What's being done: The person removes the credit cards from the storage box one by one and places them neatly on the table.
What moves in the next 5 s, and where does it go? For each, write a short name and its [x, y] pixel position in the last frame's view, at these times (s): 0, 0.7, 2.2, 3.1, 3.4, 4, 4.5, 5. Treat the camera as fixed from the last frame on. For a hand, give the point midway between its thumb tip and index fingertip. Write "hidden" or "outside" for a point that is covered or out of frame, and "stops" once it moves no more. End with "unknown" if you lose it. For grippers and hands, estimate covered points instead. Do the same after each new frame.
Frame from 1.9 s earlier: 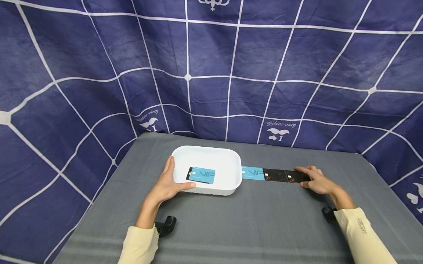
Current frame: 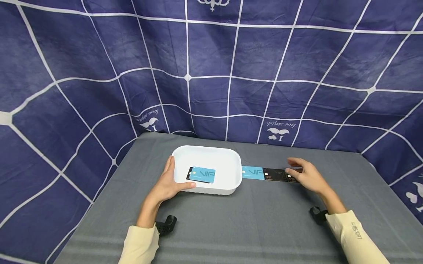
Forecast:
right hand: [287, 165] [252, 161] [200, 162] [198, 168] [196, 173] [197, 178] stops

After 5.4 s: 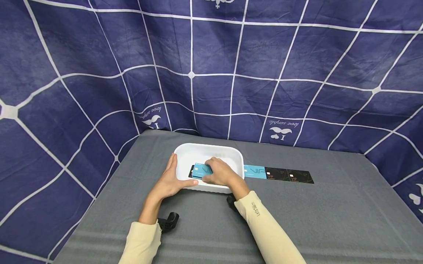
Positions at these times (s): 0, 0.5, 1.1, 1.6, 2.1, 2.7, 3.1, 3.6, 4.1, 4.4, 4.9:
light blue VIP card: [203, 170] [203, 168] [204, 165] [208, 164] [245, 163] [262, 170] [259, 178] [256, 184] stops
right hand: [201, 174] [200, 170] [200, 166] [204, 166] [234, 163] [258, 172] [256, 180] [254, 186] stops

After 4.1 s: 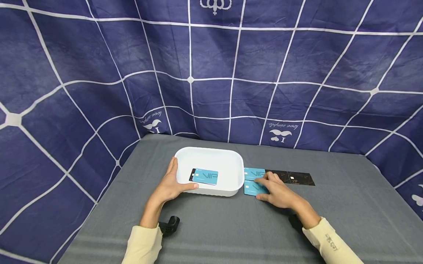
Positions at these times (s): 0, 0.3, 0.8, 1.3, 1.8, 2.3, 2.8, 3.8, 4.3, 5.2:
right hand: [254, 191] [254, 190] [255, 189] [255, 186] [255, 179] [253, 171] [238, 167] [202, 165] [198, 164] [200, 178]

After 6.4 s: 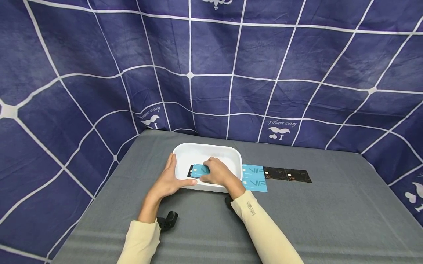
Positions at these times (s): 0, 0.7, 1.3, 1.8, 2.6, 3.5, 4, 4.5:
light blue VIP card: [202, 172] [202, 169] [201, 168] [202, 165] [218, 170] [248, 176] [262, 178] [273, 184]
right hand: [199, 174] [198, 172] [198, 171] [199, 167] [217, 170] [245, 179] [260, 181] [271, 186]

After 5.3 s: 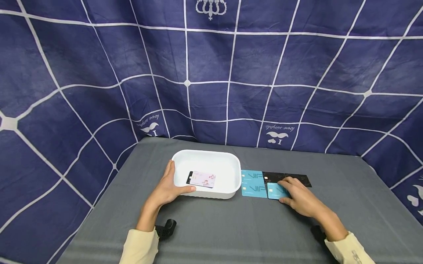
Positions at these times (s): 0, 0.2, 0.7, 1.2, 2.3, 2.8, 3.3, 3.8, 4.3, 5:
right hand: [278, 193] [278, 193] [277, 193] [276, 194] [275, 193] [274, 192] [269, 186] [247, 181] [223, 173] [199, 167]

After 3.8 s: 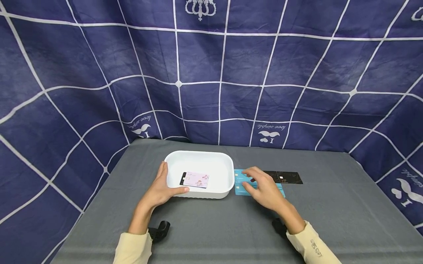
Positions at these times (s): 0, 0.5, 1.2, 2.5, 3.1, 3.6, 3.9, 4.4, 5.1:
right hand: [240, 180] [215, 173] [192, 167] [190, 178] [191, 182] stops

